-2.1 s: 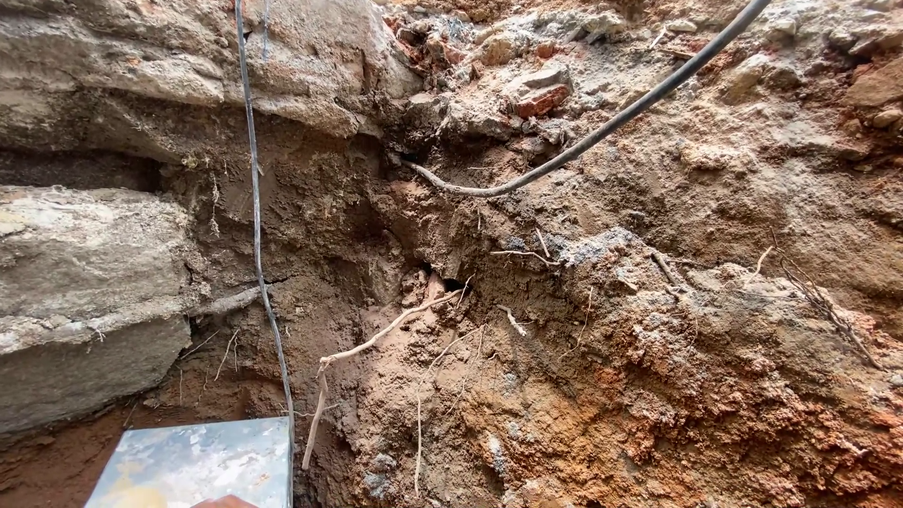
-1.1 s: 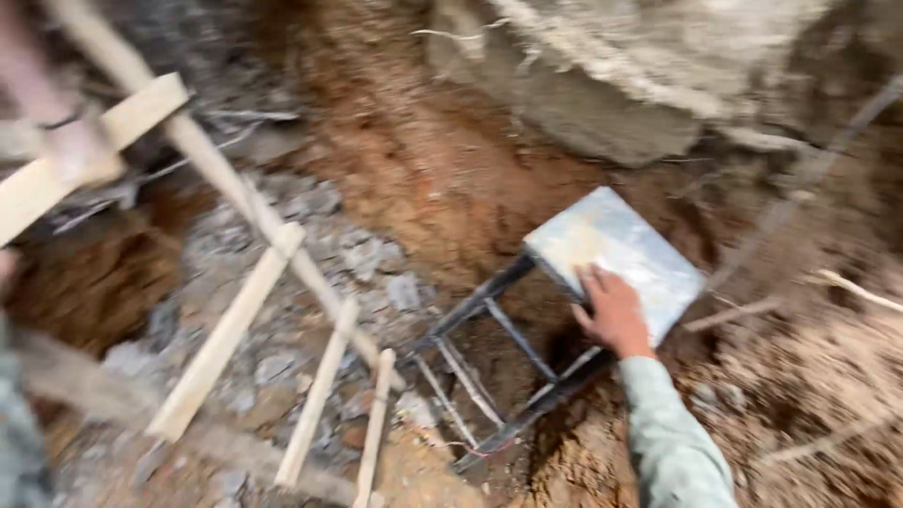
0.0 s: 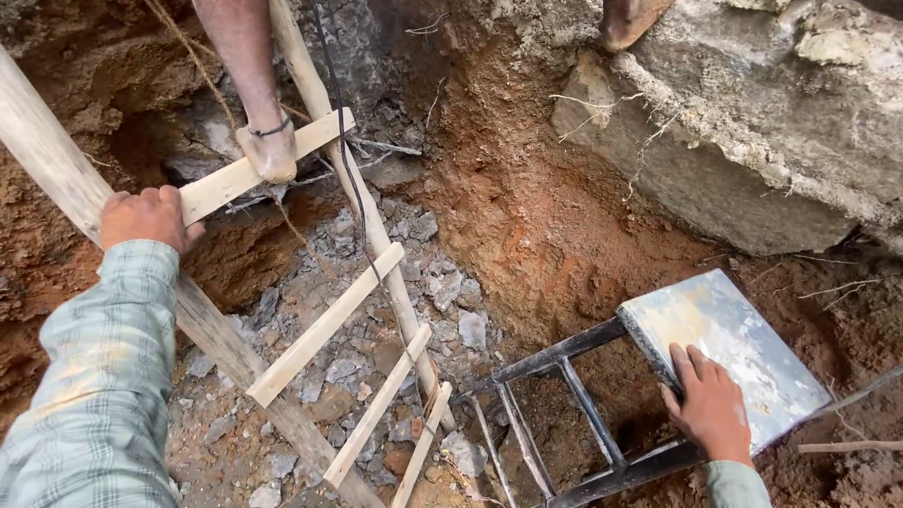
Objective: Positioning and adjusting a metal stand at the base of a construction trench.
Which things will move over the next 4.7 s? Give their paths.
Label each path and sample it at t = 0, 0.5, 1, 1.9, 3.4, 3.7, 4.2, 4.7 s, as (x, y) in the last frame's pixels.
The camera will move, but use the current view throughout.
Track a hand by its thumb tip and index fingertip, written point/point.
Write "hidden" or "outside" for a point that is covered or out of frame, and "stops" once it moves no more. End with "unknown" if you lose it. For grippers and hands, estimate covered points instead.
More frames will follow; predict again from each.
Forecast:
left hand: (203, 230)/(164, 205) (189, 234)/(154, 207) (198, 222)/(149, 207) (201, 220)/(152, 208) (104, 191)/(79, 174) (118, 183)/(101, 171) (140, 173)/(127, 175) (143, 175)/(121, 166)
right hand: (664, 387)/(676, 345) (661, 392)/(676, 350) (660, 385)/(680, 352) (660, 382)/(684, 348) (652, 379)/(675, 345) stops

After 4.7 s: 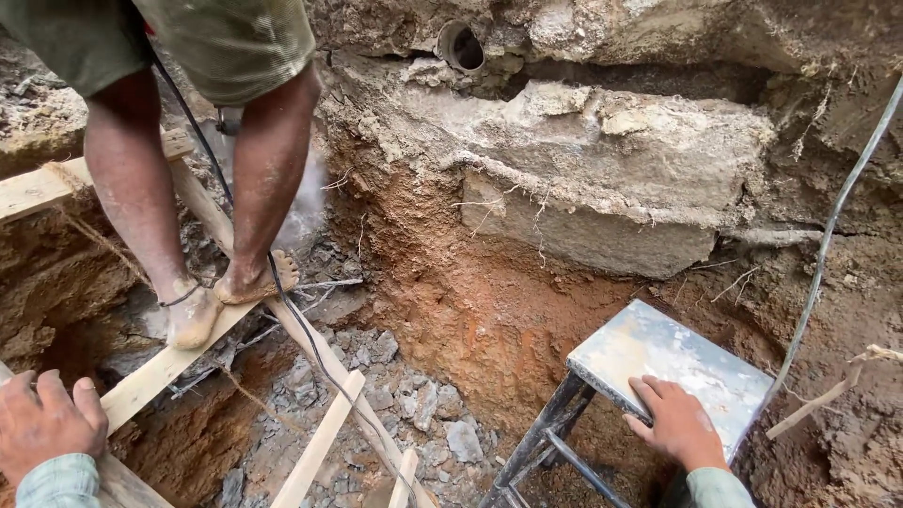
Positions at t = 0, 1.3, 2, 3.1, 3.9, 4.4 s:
left hand: (79, 399)/(55, 399) (59, 410)/(41, 406) (64, 401)/(41, 397) (80, 388)/(67, 396) (81, 398)/(70, 409) (86, 396)/(76, 410)
right hand: (628, 417)/(634, 379) (631, 410)/(637, 374) (632, 411)/(641, 373) (637, 413)/(646, 374) stops

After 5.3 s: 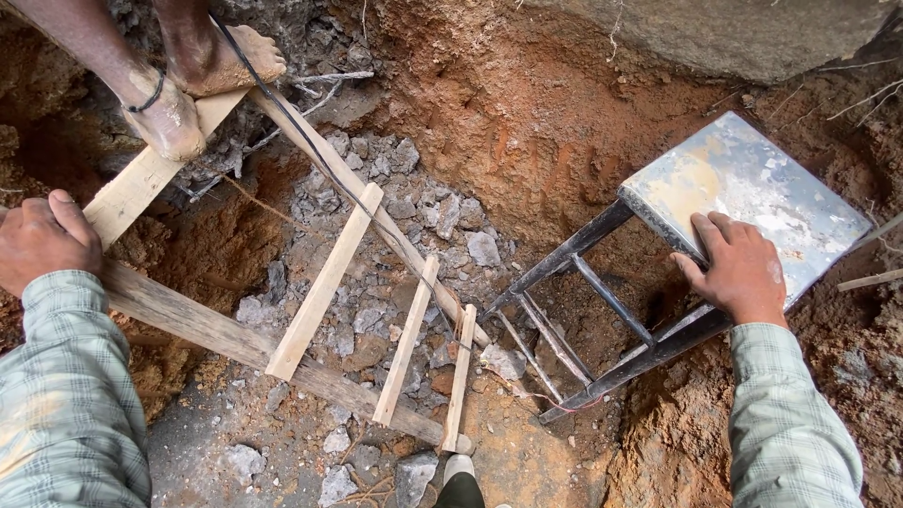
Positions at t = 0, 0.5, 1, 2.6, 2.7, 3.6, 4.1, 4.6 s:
left hand: (53, 218)/(52, 232) (53, 218)/(48, 232) (50, 216)/(46, 229) outside unknown

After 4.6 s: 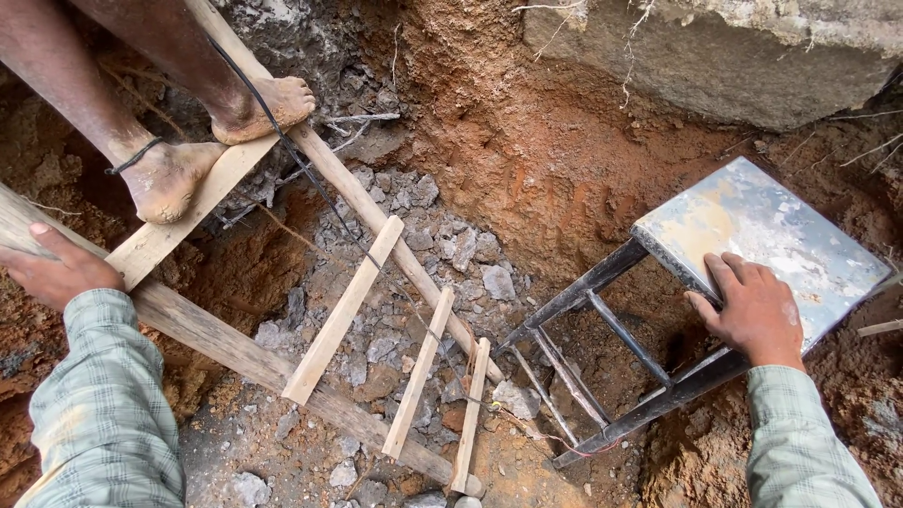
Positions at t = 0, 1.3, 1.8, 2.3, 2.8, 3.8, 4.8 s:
left hand: (38, 238)/outside (41, 234)/(20, 234) (40, 237)/(42, 241) (43, 243)/(44, 245) (45, 237)/(50, 236) stops

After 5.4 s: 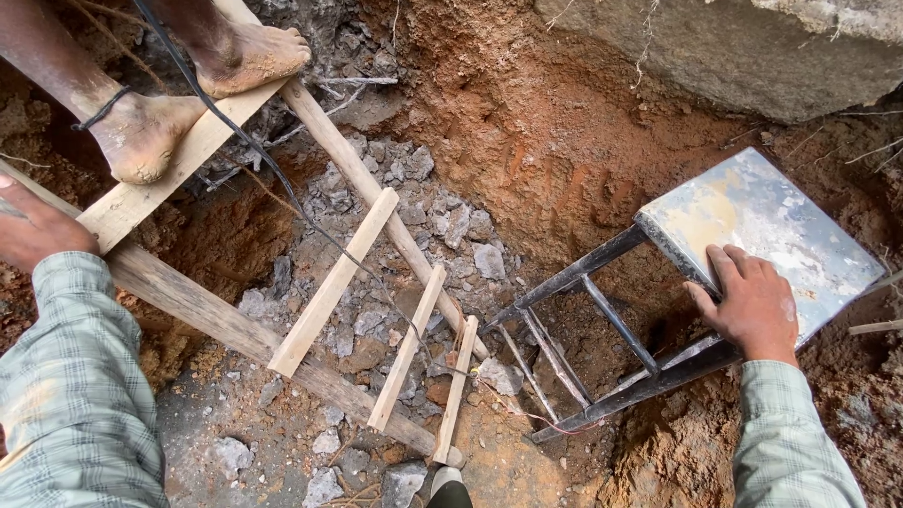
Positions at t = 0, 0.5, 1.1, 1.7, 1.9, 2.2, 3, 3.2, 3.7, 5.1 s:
left hand: (6, 190)/(10, 194) (10, 195)/(8, 193) (13, 197)/(14, 195) (16, 196)/(21, 199) (19, 198)/(27, 201) (20, 196)/(18, 194) (24, 189)/(28, 190) (28, 194)/(29, 192) (28, 193)/(39, 194) (25, 194)/(31, 195)

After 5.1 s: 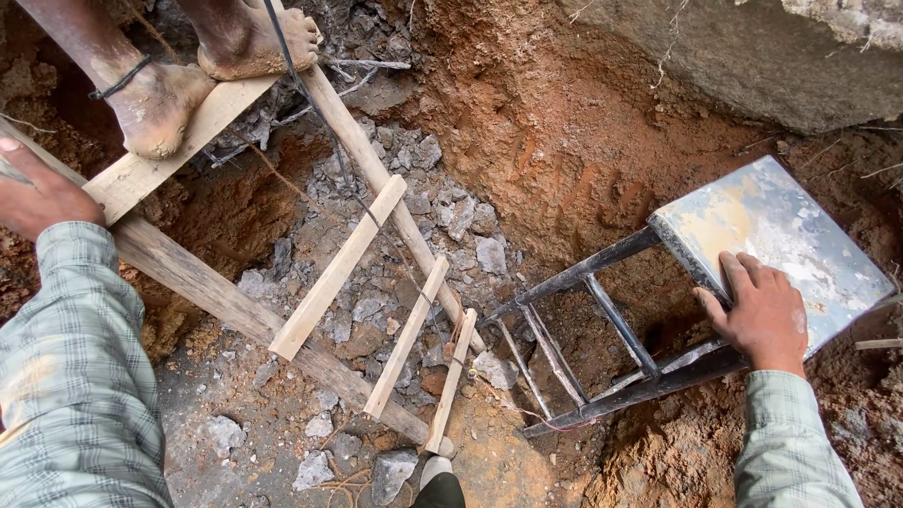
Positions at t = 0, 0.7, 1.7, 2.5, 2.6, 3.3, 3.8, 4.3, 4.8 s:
left hand: (12, 158)/(19, 159) (4, 159)/outside (5, 158)/(14, 161) (10, 158)/(12, 159) stops

